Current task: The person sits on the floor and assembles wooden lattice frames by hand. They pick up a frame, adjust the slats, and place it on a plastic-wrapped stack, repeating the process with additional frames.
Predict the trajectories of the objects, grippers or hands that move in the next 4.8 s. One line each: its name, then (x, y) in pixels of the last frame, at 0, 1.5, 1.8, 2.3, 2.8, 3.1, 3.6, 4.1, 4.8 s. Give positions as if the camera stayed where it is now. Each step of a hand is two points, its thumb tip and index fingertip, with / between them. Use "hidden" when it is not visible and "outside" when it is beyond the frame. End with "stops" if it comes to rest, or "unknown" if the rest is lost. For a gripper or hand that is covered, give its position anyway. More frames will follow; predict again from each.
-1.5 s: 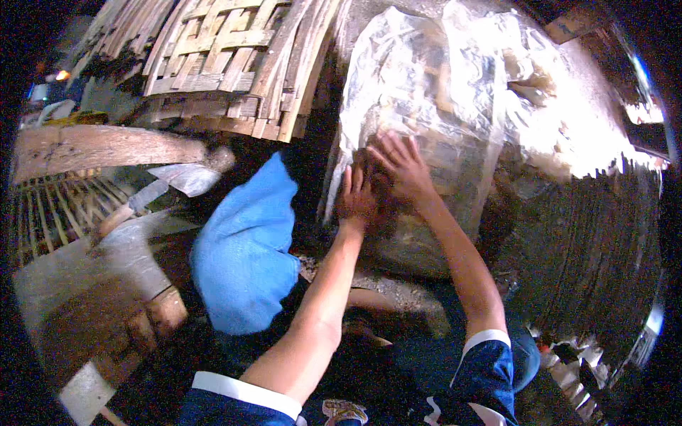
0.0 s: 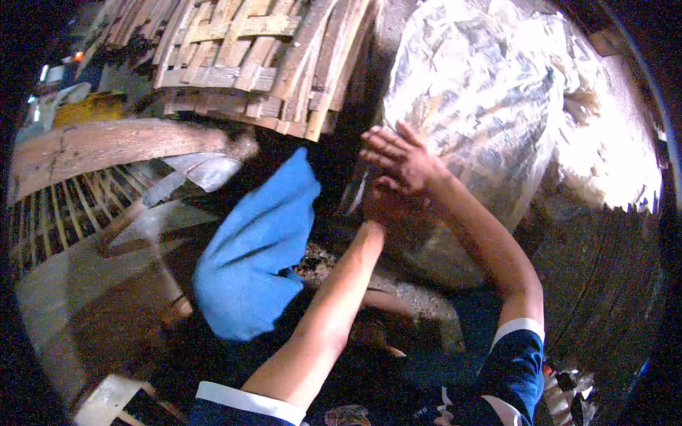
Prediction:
translucent plastic sheet: (469, 138) (462, 156) (462, 148) (464, 154) (452, 157) (450, 154) (456, 139) (458, 132) (467, 136)
left hand: (422, 191)/(414, 154) (387, 153)/(374, 135) (388, 157)/(376, 141) (400, 153)/(384, 138) (370, 122)/(364, 117) (360, 114)/(355, 108) (436, 201)/(438, 165) (453, 211)/(452, 173) (454, 215)/(457, 173)
right hand: (384, 176)/(366, 148) (520, 192)/(526, 191) (521, 185)/(526, 184) (523, 207)/(524, 203) (516, 190)/(519, 191) (513, 192)/(513, 195) (414, 156)/(412, 124) (485, 49)/(486, 35) (489, 100)/(496, 75)

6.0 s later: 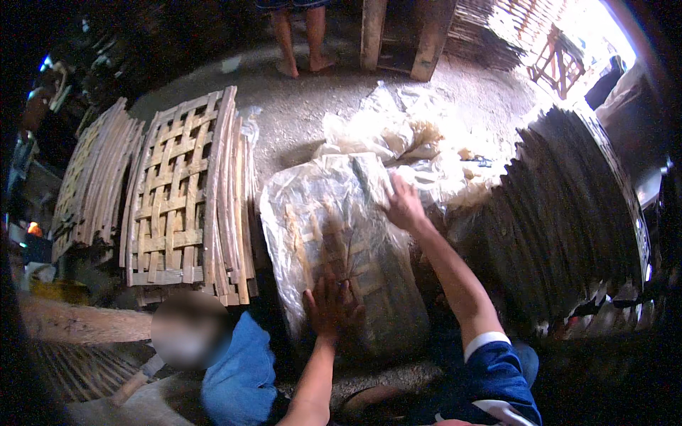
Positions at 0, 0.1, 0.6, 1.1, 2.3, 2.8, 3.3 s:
translucent plastic sheet: (339, 247) (334, 250) (342, 259) (339, 301) (309, 299) (361, 371) (361, 371)
woven bamboo lattice frame: (176, 183) (176, 183) (176, 183) (176, 183) (176, 183) (154, 201) (161, 196)
left hand: (357, 304)/(342, 281) (358, 308)/(340, 283) (359, 308)/(344, 283) (302, 285)/(285, 272) (265, 312)/(258, 310) (219, 274)/(193, 249) (223, 253)/(202, 233)
right hand: (378, 204)/(384, 178) (354, 246)/(340, 226) (406, 215)/(411, 194) (427, 263)/(427, 234) (392, 318)/(393, 299) (366, 318)/(359, 294) (389, 303)/(388, 279)

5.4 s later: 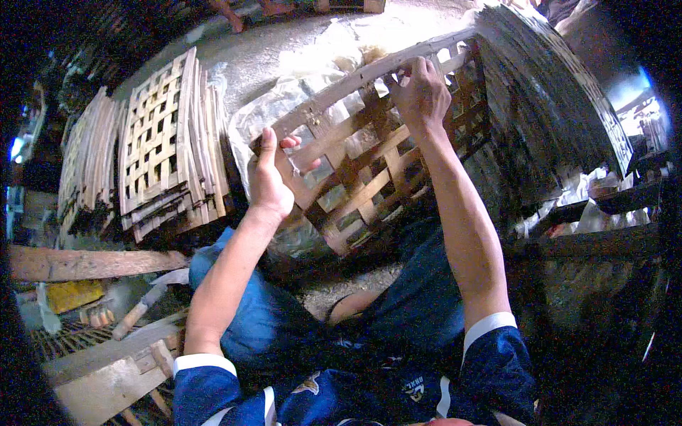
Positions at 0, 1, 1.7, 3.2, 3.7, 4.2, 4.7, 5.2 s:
woven bamboo lattice frame: (384, 144) (364, 129) (359, 135) (352, 132) (329, 124) (299, 80) (315, 71) (319, 53)
left hand: (264, 130)/(286, 140) (259, 125)/(280, 136) (266, 126)/(283, 136) (258, 123)/(277, 139) (232, 124)/(246, 139) (169, 136)/(192, 142) (183, 127)/(208, 113) (222, 110)/(242, 115)
right hand: (394, 74)/(410, 69) (460, 88)/(463, 83) (380, 71)/(392, 69) (350, 81)/(355, 76) (420, 87)/(424, 84) (399, 81)/(401, 83) (427, 55)/(410, 56) (427, 53)/(410, 54)

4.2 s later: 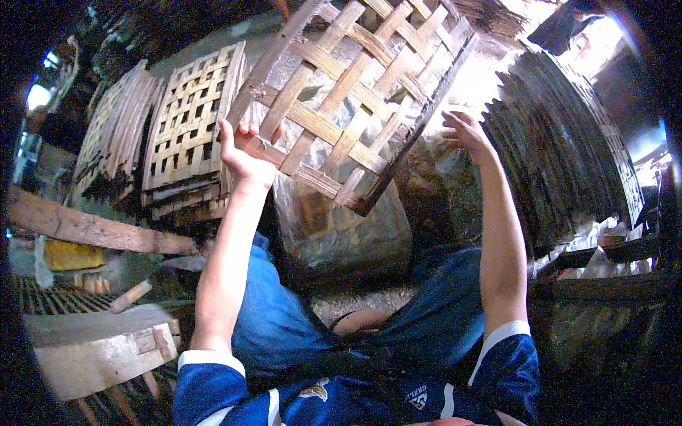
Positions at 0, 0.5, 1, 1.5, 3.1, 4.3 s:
woven bamboo lattice frame: (350, 94) (369, 88) (375, 72) (344, 73) (364, 84) (352, 88)
left hand: (221, 120)/(243, 131) (239, 115)/(264, 107) (281, 108)/(299, 116) (273, 106)/(281, 119) (285, 111)/(288, 123) (283, 113)/(286, 119)
right hand: (445, 112)/(445, 114) (474, 92)/(459, 90) (475, 90)/(459, 88) (408, 124)/(404, 103) (418, 124)/(415, 118) (429, 124)/(425, 117)

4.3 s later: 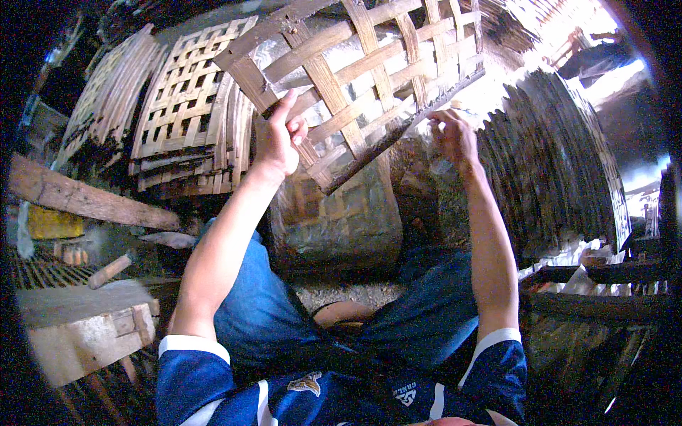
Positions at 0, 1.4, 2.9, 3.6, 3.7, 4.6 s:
left hand: (293, 92)/(294, 99) (302, 92)/(303, 95) (300, 93)/(301, 101) (308, 94)/(309, 104) (307, 95)/(308, 104) (297, 91)/(301, 96)
right hand: (434, 124)/(431, 117) (382, 149)/(384, 143) (402, 139)/(394, 131) (391, 147)/(389, 145) (392, 146)/(389, 145) (452, 134)/(457, 128)

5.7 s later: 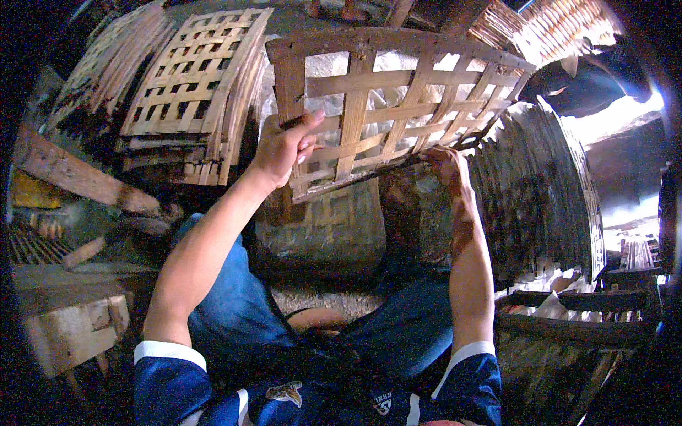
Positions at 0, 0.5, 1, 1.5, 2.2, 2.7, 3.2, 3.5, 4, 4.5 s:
woven bamboo lattice frame: (400, 104) (374, 92) (380, 91) (382, 95) (370, 89) (371, 97) (379, 103) (379, 107) (358, 100) (356, 96)
left hand: (321, 114)/(312, 122) (294, 106)/(291, 112) (299, 105)/(292, 110) (301, 113)/(295, 122) (285, 103)/(278, 117) (293, 105)/(288, 112) (297, 110)/(294, 116) (300, 111)/(298, 117) (291, 105)/(293, 106) (290, 106)/(291, 109)
right hand: (431, 158)/(428, 155) (457, 153)/(460, 155) (437, 139)/(445, 144) (418, 134)/(428, 149) (422, 131)/(424, 142) (445, 156)/(453, 142) (436, 153)/(436, 141) (435, 151)/(435, 148) (452, 163)/(453, 156) (397, 145)/(406, 137)

